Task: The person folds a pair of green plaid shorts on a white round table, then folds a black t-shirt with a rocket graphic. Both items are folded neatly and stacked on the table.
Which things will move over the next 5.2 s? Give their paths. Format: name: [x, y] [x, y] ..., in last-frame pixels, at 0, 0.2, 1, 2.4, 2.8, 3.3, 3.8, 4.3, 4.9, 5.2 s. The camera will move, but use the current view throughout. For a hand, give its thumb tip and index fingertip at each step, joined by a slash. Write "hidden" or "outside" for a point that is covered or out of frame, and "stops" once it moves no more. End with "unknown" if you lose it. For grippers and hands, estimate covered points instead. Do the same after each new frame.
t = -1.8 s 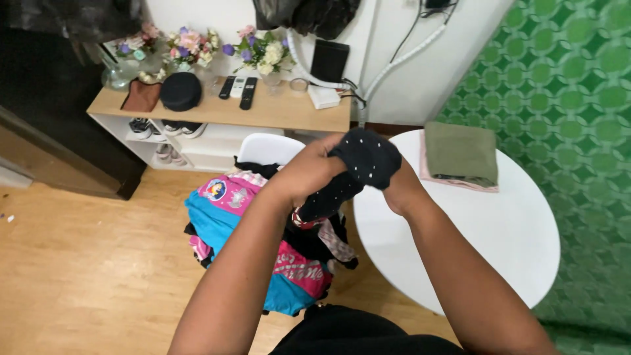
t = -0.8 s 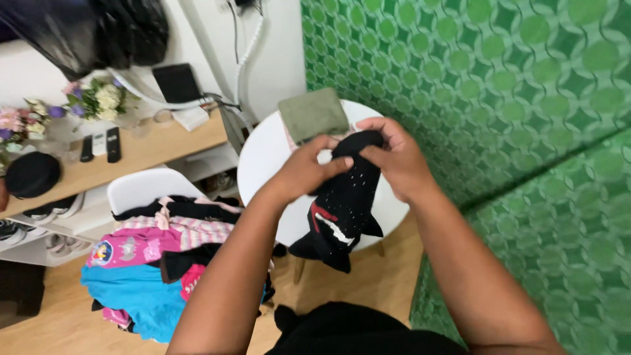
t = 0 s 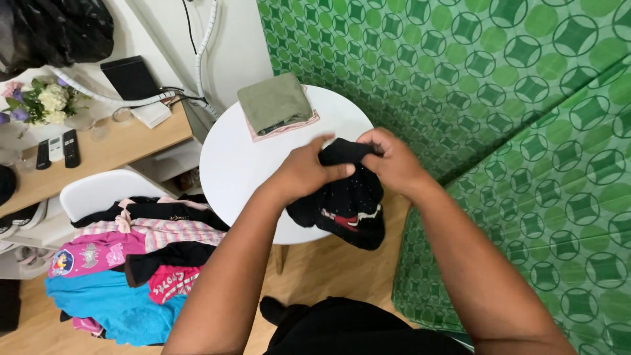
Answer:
black t-shirt with rocket graphic: [345, 197] [339, 191] [289, 190] [315, 176] [294, 181] [280, 170] [279, 171] [284, 166] stops
left hand: [349, 170]/[332, 138] [324, 147]/[323, 142] [200, 141]/[202, 143] [256, 158]/[278, 162] [220, 174]/[219, 172] [186, 146]/[182, 146] [256, 191]/[246, 171] [246, 179]/[244, 161] [219, 220]/[205, 217] [229, 229]/[211, 235]
right hand: [362, 163]/[357, 152] [358, 171]/[354, 162] [379, 185]/[380, 173] [421, 117]/[423, 115] [382, 113]/[385, 107] [340, 105]/[346, 98] [305, 175]/[313, 152] [312, 160]/[325, 141] [320, 156]/[329, 135] [308, 174]/[302, 156]

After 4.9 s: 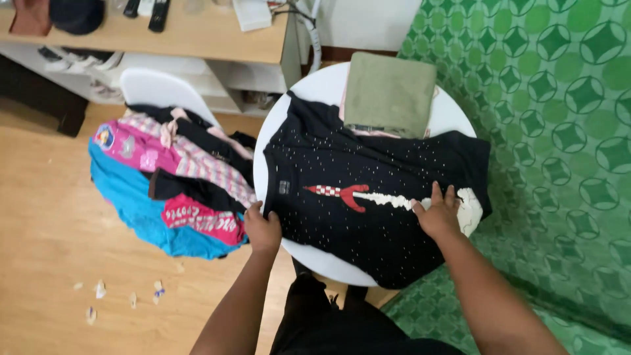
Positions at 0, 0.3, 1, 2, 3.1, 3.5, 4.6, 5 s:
black t-shirt with rocket graphic: [370, 189] [367, 192] [381, 195] [378, 196] [382, 203] [383, 208] [372, 198] [369, 202]
left hand: [271, 213]/[259, 201] [276, 224]/[256, 219] [308, 201]/[312, 193] [282, 220]/[277, 223] [328, 243]/[315, 223] [308, 242]/[292, 224] [325, 136]/[327, 119] [310, 134]/[302, 128]
right hand: [412, 203]/[436, 182] [389, 222]/[394, 197] [354, 259]/[343, 248] [360, 260]/[343, 239] [422, 246]/[417, 231] [436, 226]/[427, 222] [444, 150]/[446, 136] [444, 162]/[450, 156]

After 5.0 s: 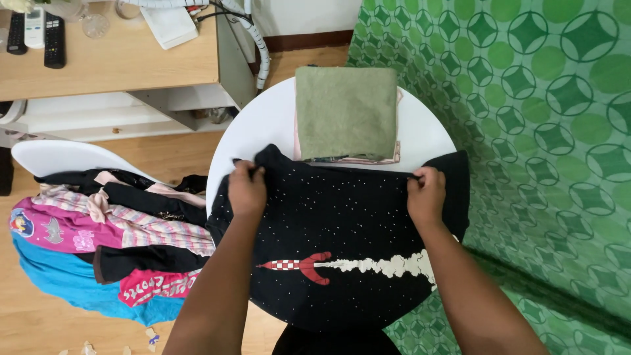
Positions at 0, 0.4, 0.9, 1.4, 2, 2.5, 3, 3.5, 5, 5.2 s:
black t-shirt with rocket graphic: [340, 239] [336, 227] [336, 221] [340, 220] [341, 229] [343, 223] [341, 220] [343, 222] [350, 212] [353, 216]
left hand: [263, 173]/[253, 167] [245, 147]/[231, 146] [288, 228]/[265, 206] [292, 241]/[279, 218] [261, 259]/[239, 247] [235, 276]/[218, 270] [243, 275]/[229, 280] [252, 279]/[238, 276] [241, 278]/[228, 287] [238, 283]/[220, 288]
right hand: [413, 180]/[418, 174] [430, 153]/[439, 148] [403, 211]/[410, 193] [399, 235]/[407, 212] [382, 263]/[388, 235] [381, 264]/[386, 236] [409, 250]/[415, 227] [452, 244]/[475, 228] [485, 253]/[473, 247] [489, 258]/[486, 244]

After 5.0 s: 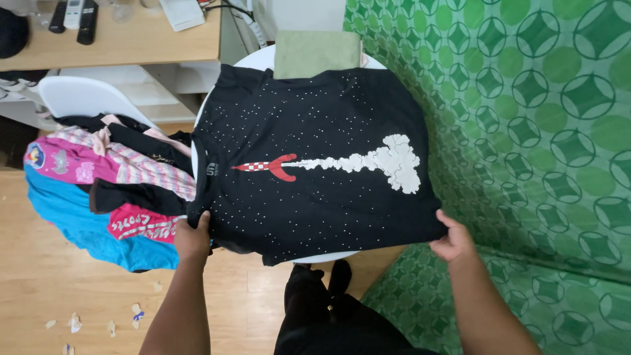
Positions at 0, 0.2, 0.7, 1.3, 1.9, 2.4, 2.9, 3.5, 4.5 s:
black t-shirt with rocket graphic: [314, 163] [315, 165] [309, 156] [306, 142] [303, 140] [301, 141] [302, 139] [304, 138] [306, 164]
left hand: [207, 213]/[195, 223] [205, 217]/[188, 222] [187, 193]/[180, 188] [194, 152]/[186, 147] [207, 160]/[209, 152] [204, 157]/[205, 148] [208, 157]/[188, 145] [210, 165]/[188, 154] [212, 195]/[183, 176]
right hand: [439, 212]/[431, 210] [441, 213]/[441, 205] [454, 186]/[456, 180] [440, 169]/[443, 163] [433, 160]/[431, 156] [433, 158]/[433, 156] [422, 159]/[424, 153] [391, 175]/[426, 148] [418, 219]/[450, 210]

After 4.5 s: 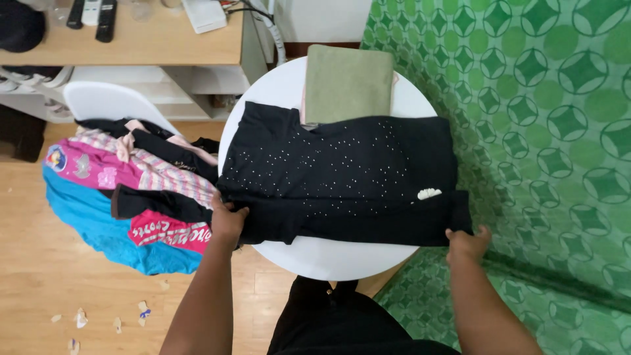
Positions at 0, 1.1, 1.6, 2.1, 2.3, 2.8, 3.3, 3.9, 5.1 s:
black t-shirt with rocket graphic: [340, 179] [332, 181] [329, 180] [327, 182] [327, 181] [329, 186] [329, 183] [336, 187] [343, 187]
left hand: [247, 211]/[217, 191] [234, 221]/[229, 213] [237, 217]/[235, 210] [245, 227]/[251, 218] [246, 224]/[255, 214] [237, 224]/[239, 201] [253, 233]/[257, 198] [266, 209]/[260, 192] [276, 172]/[278, 151]
right hand: [452, 235]/[484, 227] [370, 217]/[367, 207] [313, 226]/[308, 219] [299, 216]/[299, 211] [295, 221]/[298, 208] [306, 229]/[303, 219] [346, 238]/[337, 206] [415, 225]/[413, 214] [428, 176]/[433, 162]

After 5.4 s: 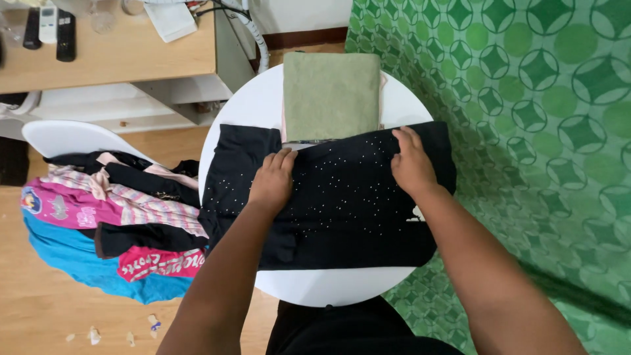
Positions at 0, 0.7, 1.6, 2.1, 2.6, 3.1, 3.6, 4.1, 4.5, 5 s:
black t-shirt with rocket graphic: [330, 202] [329, 207] [330, 223] [336, 240] [324, 235] [320, 237] [320, 241] [317, 239] [316, 236] [314, 235]
left hand: [288, 174]/[293, 152] [269, 171]/[265, 160] [231, 207]/[233, 201] [225, 244]/[229, 235] [234, 251]/[237, 240] [227, 255]/[230, 247] [225, 262]/[221, 242] [226, 261]/[229, 240] [214, 251]/[215, 233] [202, 251]/[201, 243]
right hand: [397, 156]/[397, 131] [397, 158]/[400, 149] [459, 194]/[453, 179] [465, 239]/[465, 222] [395, 247]/[383, 228] [330, 260]/[320, 242] [284, 269]/[270, 260] [261, 268]/[245, 265] [261, 264]/[242, 252] [264, 245]/[253, 234]

